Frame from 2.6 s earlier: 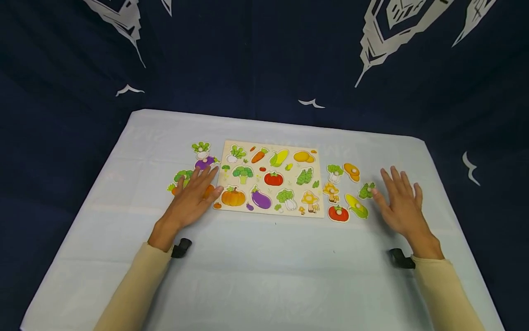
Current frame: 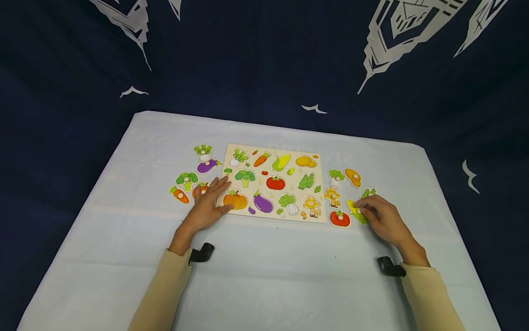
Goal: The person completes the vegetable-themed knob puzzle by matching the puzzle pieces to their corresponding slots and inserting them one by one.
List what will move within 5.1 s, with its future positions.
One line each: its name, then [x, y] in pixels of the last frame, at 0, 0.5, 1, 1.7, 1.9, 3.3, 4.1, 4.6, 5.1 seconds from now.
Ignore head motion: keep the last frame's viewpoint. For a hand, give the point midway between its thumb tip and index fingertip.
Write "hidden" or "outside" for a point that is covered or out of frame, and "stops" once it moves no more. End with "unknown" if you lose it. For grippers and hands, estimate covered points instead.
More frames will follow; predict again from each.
yellow corn puzzle piece: [357, 211] [357, 211] [357, 211] [355, 206] [351, 203] [327, 183] [308, 172] [297, 170] [290, 168]
right hand: [364, 209] [362, 211] [363, 213] [360, 206] [357, 202] [335, 179] [316, 168] [304, 166] [298, 165]

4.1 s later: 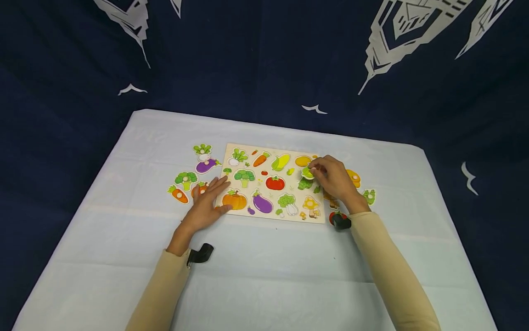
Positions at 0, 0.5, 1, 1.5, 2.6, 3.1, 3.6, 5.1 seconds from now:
yellow corn puzzle piece: [308, 173] [297, 170] [290, 169] [283, 165] stops
right hand: [315, 169] [304, 167] [297, 165] [292, 161] [286, 161] [285, 163] [284, 162] [305, 161]

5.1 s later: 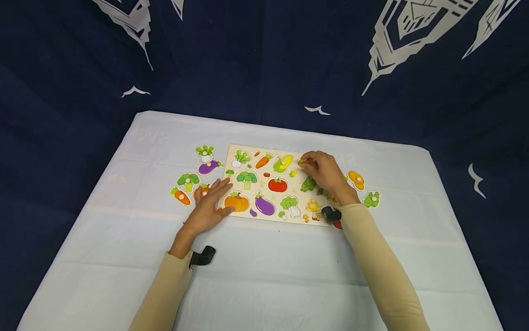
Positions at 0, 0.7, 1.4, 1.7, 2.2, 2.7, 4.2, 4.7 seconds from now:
right hand: [307, 162] [325, 165] [343, 173] [345, 179] [346, 184] [345, 184] [345, 182] [342, 186]

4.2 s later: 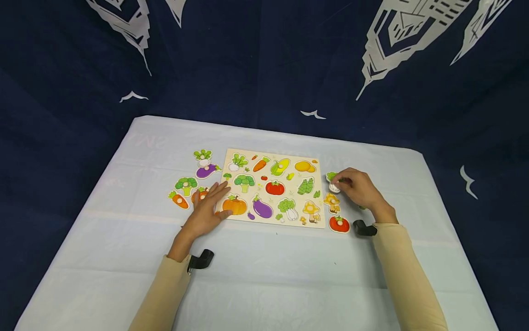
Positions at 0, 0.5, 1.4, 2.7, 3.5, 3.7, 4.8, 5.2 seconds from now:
green and white cabbage puzzle piece: [334, 182] [331, 185] [318, 189] [292, 206] [287, 210] stops
right hand: [341, 184] [338, 188] [323, 192] [299, 208] [292, 213] stops

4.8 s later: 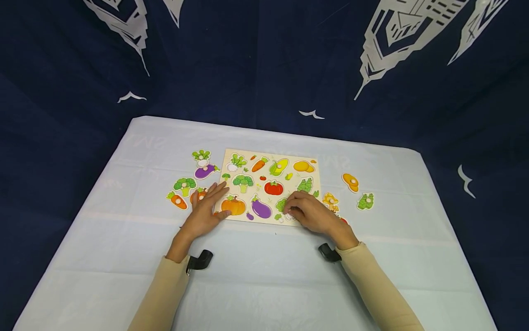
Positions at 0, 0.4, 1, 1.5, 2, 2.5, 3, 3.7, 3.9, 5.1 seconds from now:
right hand: [292, 214] [292, 211] [298, 205] [308, 198] [329, 185] [344, 181] [355, 181] stops

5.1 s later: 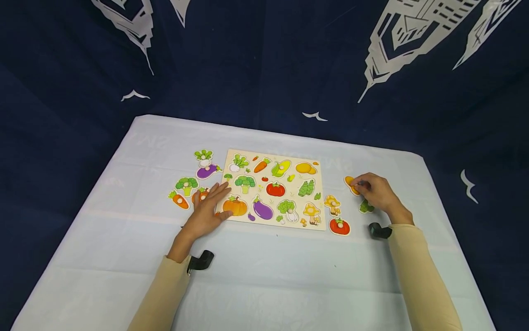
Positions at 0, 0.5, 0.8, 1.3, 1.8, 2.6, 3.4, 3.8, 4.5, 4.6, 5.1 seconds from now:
orange-brown potato puzzle piece: [353, 185] [353, 185] [352, 185] [351, 183] [350, 179] [338, 171] [318, 168] [310, 167] [304, 166] stops
right hand: [360, 186] [359, 184] [358, 184] [358, 183] [357, 179] [345, 171] [326, 169] [316, 168] [308, 169] stops

